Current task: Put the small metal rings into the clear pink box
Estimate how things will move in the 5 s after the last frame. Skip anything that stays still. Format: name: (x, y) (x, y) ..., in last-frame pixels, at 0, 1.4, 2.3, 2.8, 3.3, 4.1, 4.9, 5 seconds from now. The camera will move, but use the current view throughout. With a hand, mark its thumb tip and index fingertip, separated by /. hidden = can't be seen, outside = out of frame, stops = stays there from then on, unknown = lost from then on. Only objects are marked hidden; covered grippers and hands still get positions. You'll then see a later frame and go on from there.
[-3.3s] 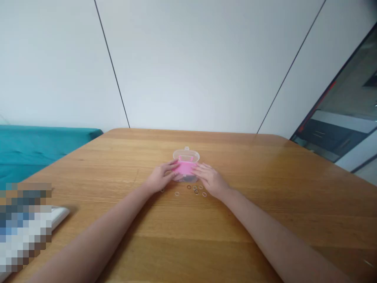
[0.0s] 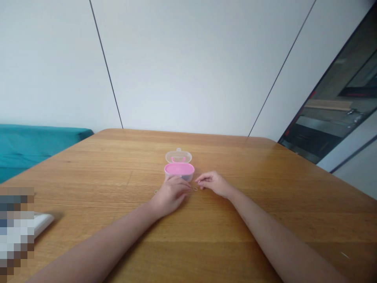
left hand: (186, 193)/(192, 193) (185, 183)/(186, 180) (187, 186)/(187, 179) (186, 185)/(186, 178) (186, 185)/(185, 177) (186, 184)/(184, 176) (184, 181)/(182, 177) (183, 180)/(181, 177)
right hand: (198, 184)/(196, 182) (189, 184)/(190, 187) (189, 184)/(189, 187) (189, 184)/(190, 186) (189, 184)/(190, 187) (189, 185)/(190, 187) (191, 180)/(192, 187) (192, 180)/(192, 186)

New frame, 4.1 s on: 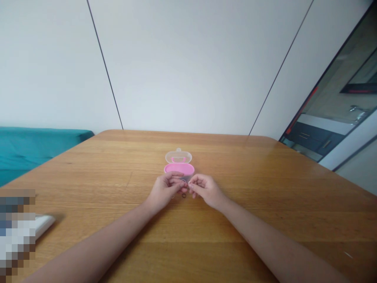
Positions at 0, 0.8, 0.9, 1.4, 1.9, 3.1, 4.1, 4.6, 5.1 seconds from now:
small pink ring: (189, 185) (191, 181) (191, 181) (192, 178) (192, 178) (194, 180) (199, 180) (193, 183) (194, 180)
left hand: (186, 184)/(184, 176) (184, 181)/(182, 177) (183, 180)/(181, 177) (182, 179)/(180, 176) (182, 179)/(180, 176) (179, 183)/(180, 179) (181, 185)/(179, 184) (181, 186)/(177, 186) (181, 186)/(180, 184)
right hand: (189, 185)/(190, 187) (191, 180)/(192, 187) (192, 180)/(192, 186) (193, 178)/(193, 184) (193, 178)/(193, 184) (194, 181)/(195, 183) (199, 180)/(194, 183) (195, 184)/(193, 185) (198, 181)/(193, 182)

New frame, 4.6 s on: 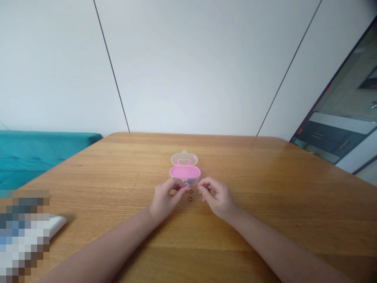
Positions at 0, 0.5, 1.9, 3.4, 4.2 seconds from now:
left hand: (187, 189)/(183, 190) (187, 190)/(186, 188) (185, 180)/(186, 179) stops

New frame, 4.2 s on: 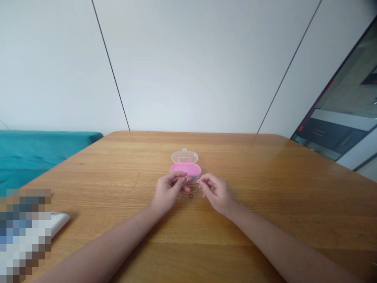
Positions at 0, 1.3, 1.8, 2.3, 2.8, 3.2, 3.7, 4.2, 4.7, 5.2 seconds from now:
small pink ring: (187, 178) (178, 165) (178, 168) stops
small black ring: (191, 196) (191, 196) (190, 196) (199, 184) (202, 179) (201, 178) (202, 174) (195, 182) (195, 184) (191, 170)
small black ring: (191, 189) (191, 189) (191, 189) (191, 189) (192, 186) (192, 184) (193, 181) (194, 182) (194, 184) (190, 171)
left hand: (187, 179)/(188, 175) (177, 167)/(181, 165) (175, 170)/(178, 171) (190, 185)/(190, 188) (190, 191)/(190, 192) (189, 193)/(189, 195) (193, 181)/(194, 185) (194, 182)/(193, 188) (195, 183)/(194, 187) (190, 172)/(188, 175)
right hand: (201, 184)/(199, 185) (199, 186)/(200, 188) (193, 197)/(191, 198) (202, 186)/(201, 188) (203, 180)/(202, 181) (202, 179)/(201, 181) (204, 175)/(204, 179) (197, 184)/(197, 187) (198, 187)/(195, 188) (205, 177)/(200, 176)

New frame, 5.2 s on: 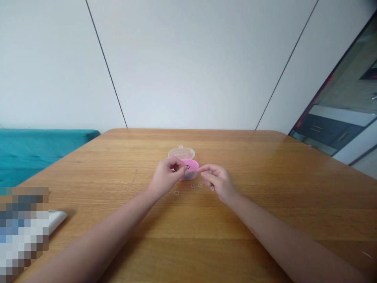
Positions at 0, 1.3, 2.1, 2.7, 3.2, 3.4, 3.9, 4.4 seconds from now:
small cream ring: (177, 193) (177, 193) (177, 193) (177, 193) (181, 188) (183, 187) (177, 185) (180, 188)
small cream ring: (200, 186) (200, 186) (200, 186) (199, 186) (196, 187) (191, 181) (187, 181) (184, 187)
left hand: (187, 168)/(185, 171) (180, 162)/(181, 165) (177, 187)/(177, 191) (163, 192)/(167, 192) (177, 191)/(179, 194) (181, 186)/(180, 189) (181, 185)/(181, 181) (184, 188)/(184, 184)
right hand: (202, 173)/(197, 172) (203, 188)/(201, 186) (203, 186)/(201, 187) (202, 185)/(202, 187) (199, 187)/(201, 189) (194, 180)/(196, 183) (190, 182)/(190, 181) (187, 188)/(190, 184)

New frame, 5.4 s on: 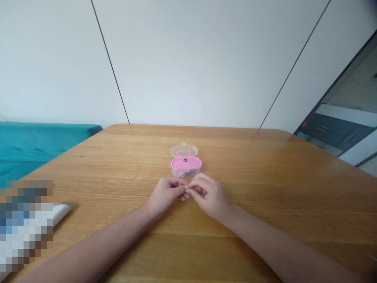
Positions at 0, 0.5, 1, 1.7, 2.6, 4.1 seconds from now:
small cream ring: (186, 187) (194, 164) (191, 164) stops
small cream ring: (187, 187) (194, 164) (191, 164) stops
small light blue ring: hidden (163, 185) (167, 185) (171, 185) (183, 192) (183, 185)
small light blue ring: (195, 184) (195, 184) (195, 184) (195, 184) (184, 191) (184, 185)
left hand: (190, 187)/(192, 189) (175, 172)/(176, 172) (164, 185)/(165, 185) (174, 183)/(172, 185) (188, 191)/(187, 185) (185, 186)/(183, 181)
right hand: (191, 190)/(189, 191) (197, 165)/(196, 167) (194, 164)/(193, 167) (198, 185)/(196, 187) (188, 189)/(185, 191) (190, 190)/(185, 189)

